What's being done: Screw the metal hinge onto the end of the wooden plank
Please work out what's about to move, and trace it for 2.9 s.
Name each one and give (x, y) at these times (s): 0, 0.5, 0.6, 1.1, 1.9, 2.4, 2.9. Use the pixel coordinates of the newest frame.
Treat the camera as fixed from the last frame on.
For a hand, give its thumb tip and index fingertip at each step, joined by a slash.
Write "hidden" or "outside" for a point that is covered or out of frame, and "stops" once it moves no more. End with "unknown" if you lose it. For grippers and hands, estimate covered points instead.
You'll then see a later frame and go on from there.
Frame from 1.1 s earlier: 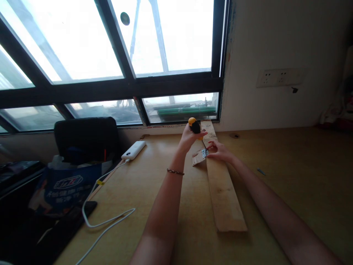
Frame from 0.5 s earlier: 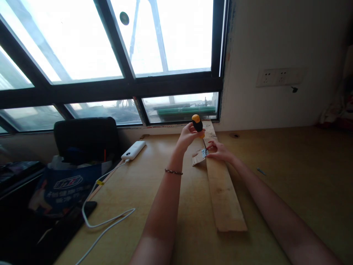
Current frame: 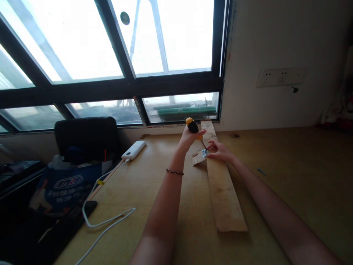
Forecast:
black and orange screwdriver: (195, 131) (198, 128) (199, 127) (185, 118) (185, 167) (186, 163) (184, 162)
left hand: (206, 132)/(198, 127) (206, 132)/(199, 125) (207, 131)/(200, 124) (193, 119)/(188, 115) (191, 160)/(190, 162) (191, 159)/(188, 159) (190, 157)/(185, 159)
right hand: (208, 156)/(208, 144) (208, 156)/(208, 144) (208, 156)/(208, 144) (208, 156)/(208, 144) (263, 168)/(262, 166) (260, 170)/(260, 168) (261, 169)/(260, 170)

